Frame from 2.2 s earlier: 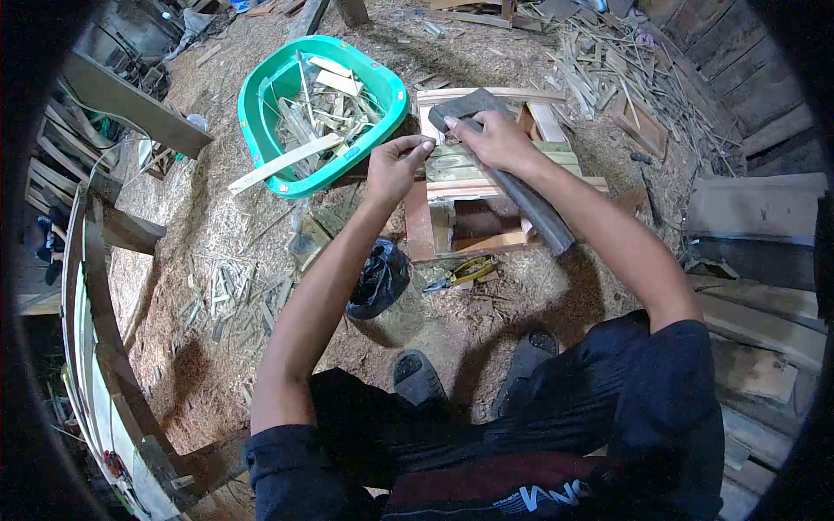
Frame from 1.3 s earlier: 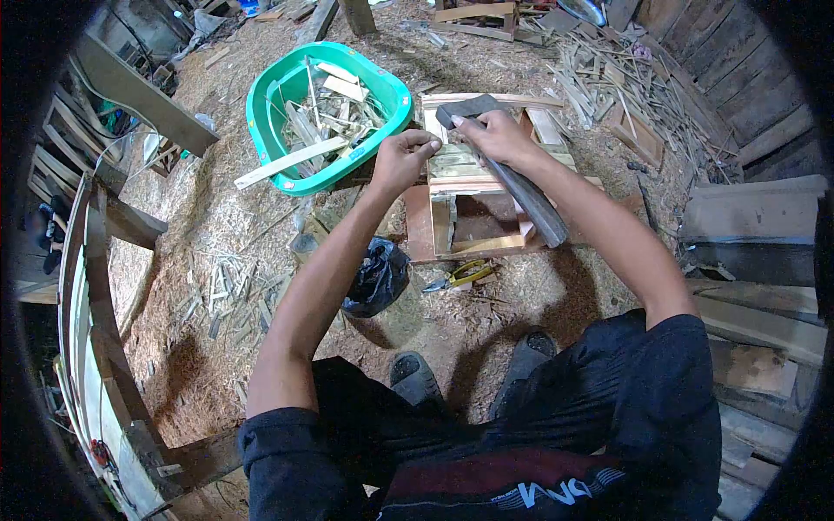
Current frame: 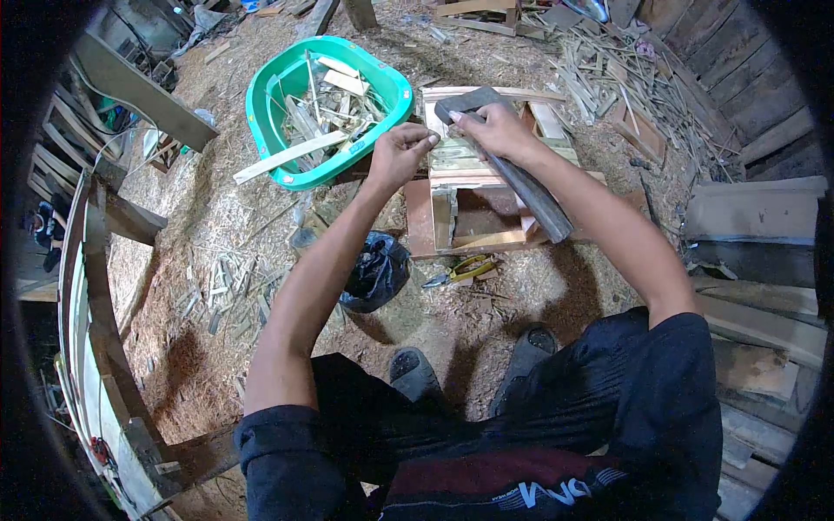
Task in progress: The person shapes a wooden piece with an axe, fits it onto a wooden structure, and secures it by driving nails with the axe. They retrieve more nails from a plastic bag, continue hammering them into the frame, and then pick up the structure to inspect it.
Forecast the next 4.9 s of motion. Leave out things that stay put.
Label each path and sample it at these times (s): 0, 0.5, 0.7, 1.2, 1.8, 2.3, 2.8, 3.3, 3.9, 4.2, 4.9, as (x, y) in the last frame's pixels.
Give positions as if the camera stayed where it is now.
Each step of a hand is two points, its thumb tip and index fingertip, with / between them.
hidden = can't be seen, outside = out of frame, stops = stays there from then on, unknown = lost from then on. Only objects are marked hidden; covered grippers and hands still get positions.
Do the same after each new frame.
axe with dark handle: (500, 156) (476, 81) (466, 88) (450, 101) (452, 102) (465, 91) (455, 105) (459, 89) (464, 93) (501, 133) (505, 147)
left hand: (437, 141)/(433, 136) (436, 143)/(433, 137) (436, 141)/(432, 134) (437, 144)/(433, 137) (437, 141)/(433, 134) (437, 143)/(434, 135) (437, 142)/(435, 135) (438, 145)/(433, 136) (438, 144)/(435, 136) (427, 141)/(435, 135) (458, 203)/(434, 137)
right hand: (450, 118)/(467, 134) (450, 109)/(479, 94) (451, 118)/(471, 101) (451, 131)/(468, 110) (453, 127)/(471, 109) (450, 117)/(471, 101) (450, 129)/(468, 111) (449, 116)/(468, 99) (453, 122)/(474, 107) (468, 123)/(477, 111) (469, 134)/(475, 136)

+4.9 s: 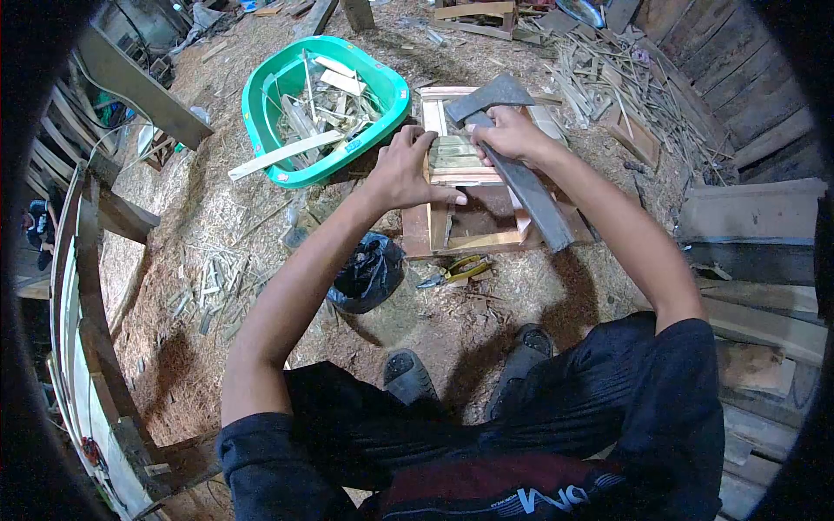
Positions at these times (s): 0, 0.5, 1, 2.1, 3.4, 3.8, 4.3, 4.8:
axe with dark handle: (503, 146) (467, 98) (461, 95) (476, 94) (504, 143) stops
left hand: (455, 200)/(433, 134) (455, 196)/(431, 133) (457, 196)/(433, 135) (458, 195)/(434, 134) (440, 142)/(440, 137) (439, 139)/(438, 140) (433, 142)/(432, 140) (451, 191)/(434, 135)
right hand: (468, 132)/(473, 134) (461, 125)/(470, 99) (460, 119)/(469, 103) (466, 115)/(475, 100) (471, 121)/(478, 127) stops

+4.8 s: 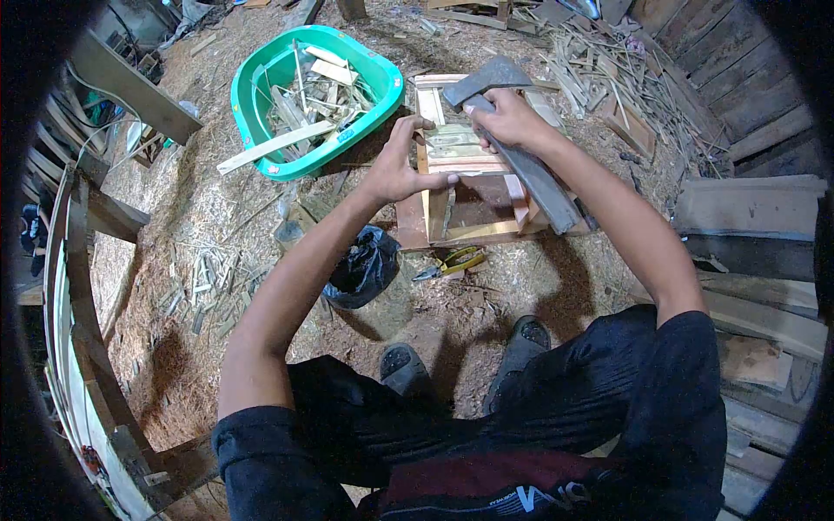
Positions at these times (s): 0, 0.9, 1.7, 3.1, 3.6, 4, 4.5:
axe with dark handle: (503, 132) (467, 79) (468, 85) (459, 92) (471, 81) (467, 83) (464, 95)
right hand: (466, 113)/(473, 117) (462, 98)/(469, 79) (460, 111)/(468, 90) stops

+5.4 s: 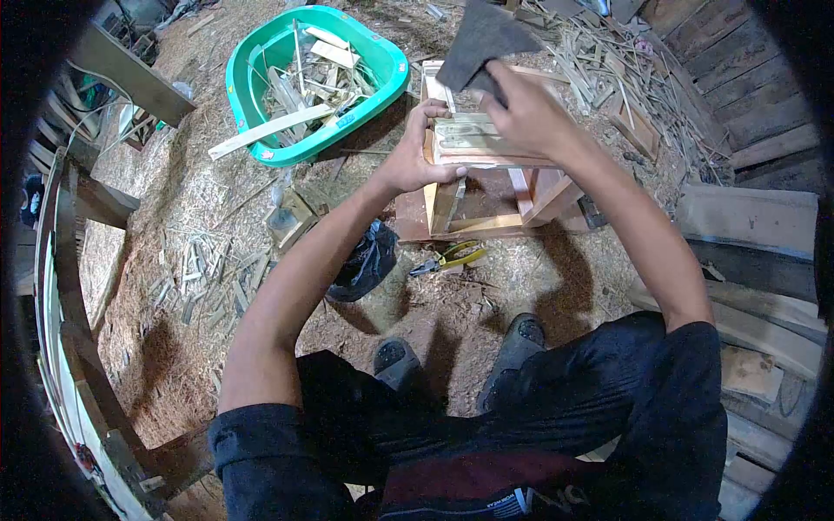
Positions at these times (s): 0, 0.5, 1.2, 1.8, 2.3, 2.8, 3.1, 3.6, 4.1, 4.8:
axe with dark handle: (487, 73) (478, 87) (478, 84) (490, 94) (498, 92) (478, 94) (492, 83) (478, 92) (494, 79) (557, 127)
left hand: (460, 173)/(443, 112) (461, 172)/(446, 112) (463, 172)/(447, 110) (461, 172)/(438, 109) (461, 181)/(434, 114) (462, 179)/(434, 116) (460, 177)/(434, 113) (462, 177)/(437, 115) (464, 178)/(435, 113) (416, 90)/(430, 108)
right hand: (478, 97)/(485, 76) (480, 112)/(480, 89) (480, 110)/(480, 87) (478, 111)/(486, 92) (476, 100)/(485, 82) (472, 114)/(479, 91) (481, 101)/(489, 81) (478, 111)/(488, 96) (485, 95)/(493, 80) (525, 108)/(536, 104)

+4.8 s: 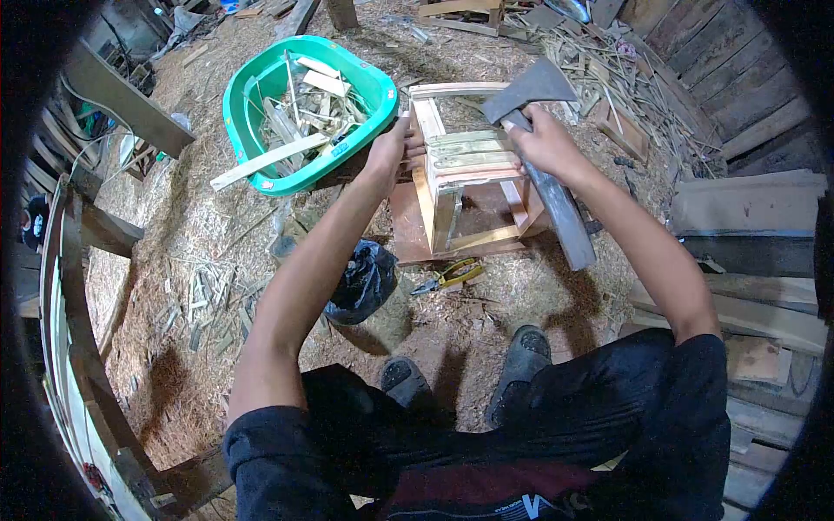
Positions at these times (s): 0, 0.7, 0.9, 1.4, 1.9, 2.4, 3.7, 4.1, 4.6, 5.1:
axe with dark handle: (540, 141) (572, 144) (597, 143) (591, 153) (575, 156) (572, 161) (572, 161) (562, 171) (561, 178) (560, 182)
wooden box frame with slats: (474, 165) (487, 166) (487, 171) (491, 161) (489, 144) (482, 156) (483, 163) stops
left hand: (404, 117)/(418, 133) (450, 108)/(452, 112) (476, 109)/(478, 113) (487, 107)/(475, 104) (499, 162)/(491, 161) (525, 192)/(497, 199) (498, 195)/(499, 151) stops
right hand: (507, 126)/(518, 120) (546, 112)/(552, 121) (575, 101)/(580, 106) (573, 103)/(570, 117) (551, 112)/(551, 118) (540, 135)/(558, 122) (564, 178)/(562, 150) (561, 187)/(555, 162) (555, 196)/(555, 173) (554, 196)/(549, 171)

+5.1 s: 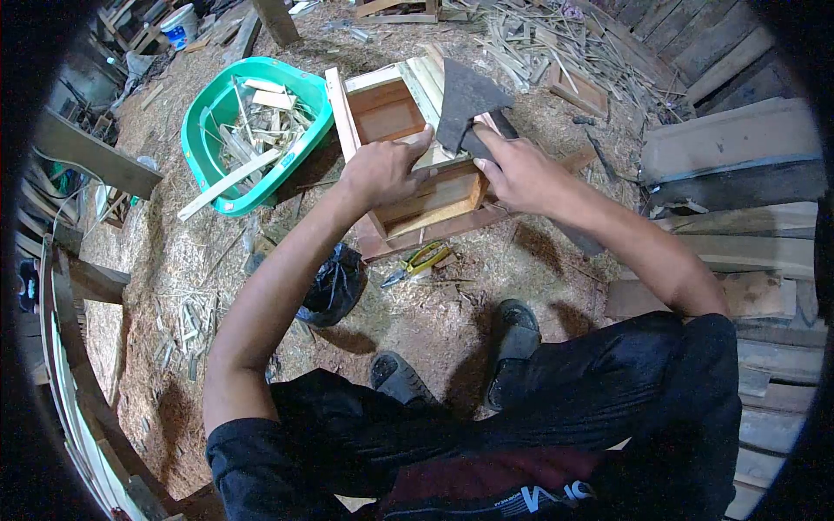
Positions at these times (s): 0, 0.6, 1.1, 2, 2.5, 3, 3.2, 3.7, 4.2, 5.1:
axe with dark handle: (490, 141) (487, 144) (486, 146) (489, 104) (486, 128) (497, 133) (501, 117) (534, 169) (520, 235) (520, 235)
wooden box frame with slats: (416, 143) (415, 144) (413, 143) (411, 142) (410, 143) (411, 142) (413, 139) (415, 137) (416, 133) (479, 158)
left hand: (432, 171)/(428, 129) (431, 175)/(427, 132) (428, 171)/(418, 123) (431, 173)/(401, 164) (431, 172)/(401, 164) (433, 169)/(400, 162) (435, 172)/(401, 163) (443, 120)/(433, 135) (437, 127)/(435, 125) (360, 75)/(332, 47)
right hand: (486, 156)/(476, 133) (479, 166)/(477, 136) (478, 163)/(477, 134) (479, 130)/(474, 97) (482, 156)/(477, 126) (494, 150)/(491, 121) (493, 137)/(491, 105) (515, 131)/(519, 158) (531, 138)/(531, 164) (386, 80)/(436, 85)

